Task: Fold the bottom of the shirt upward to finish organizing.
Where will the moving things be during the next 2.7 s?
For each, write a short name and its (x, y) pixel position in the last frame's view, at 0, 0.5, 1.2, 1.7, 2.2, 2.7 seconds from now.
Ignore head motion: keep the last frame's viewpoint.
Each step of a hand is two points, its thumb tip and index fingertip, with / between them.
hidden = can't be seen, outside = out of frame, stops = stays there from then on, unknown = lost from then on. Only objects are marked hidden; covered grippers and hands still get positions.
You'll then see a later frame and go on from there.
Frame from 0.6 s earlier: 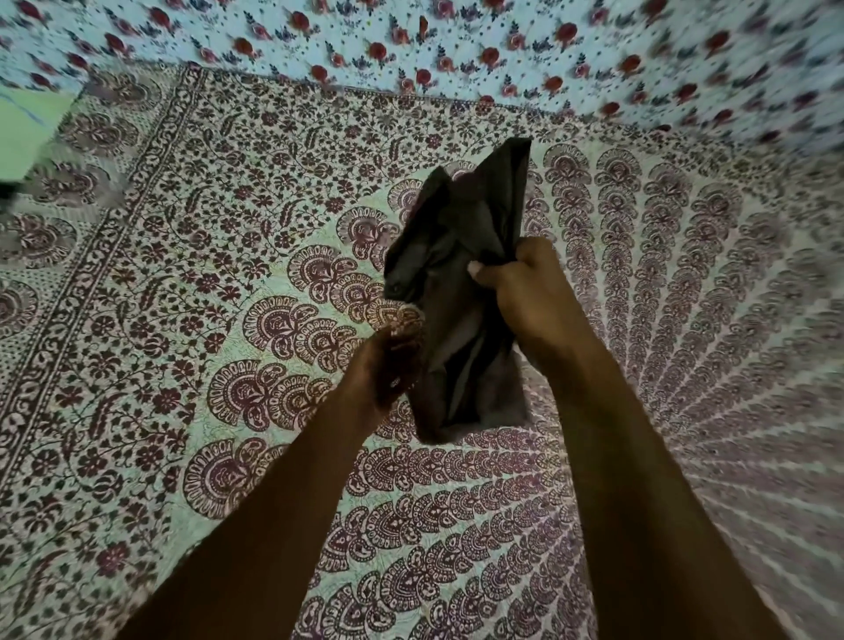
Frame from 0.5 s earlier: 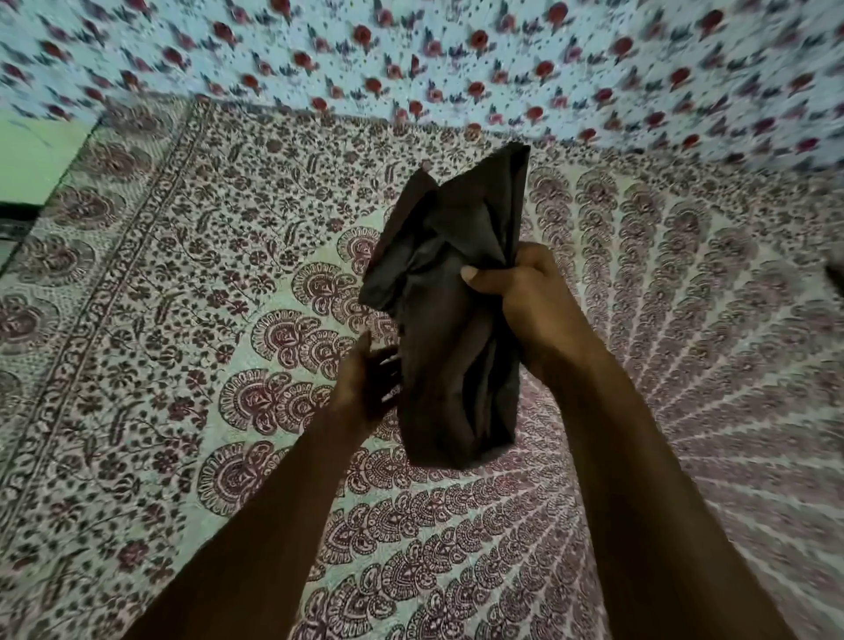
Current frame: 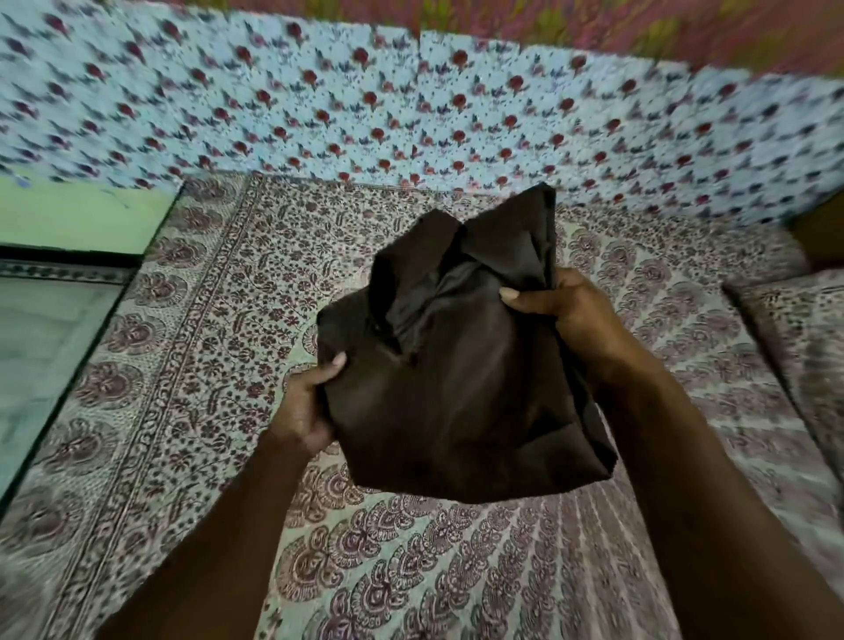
dark brown folded shirt: (455, 369) (351, 614) outside (31, 624) (74, 599) (78, 597)
left hand: (349, 363)/(369, 356) (186, 586)/(225, 523) outside outside outside outside
right hand: (498, 298)/(491, 285) (451, 525)/(436, 525) outside (97, 588)/(137, 549) (174, 569)/(193, 536) (141, 631)/(184, 620)

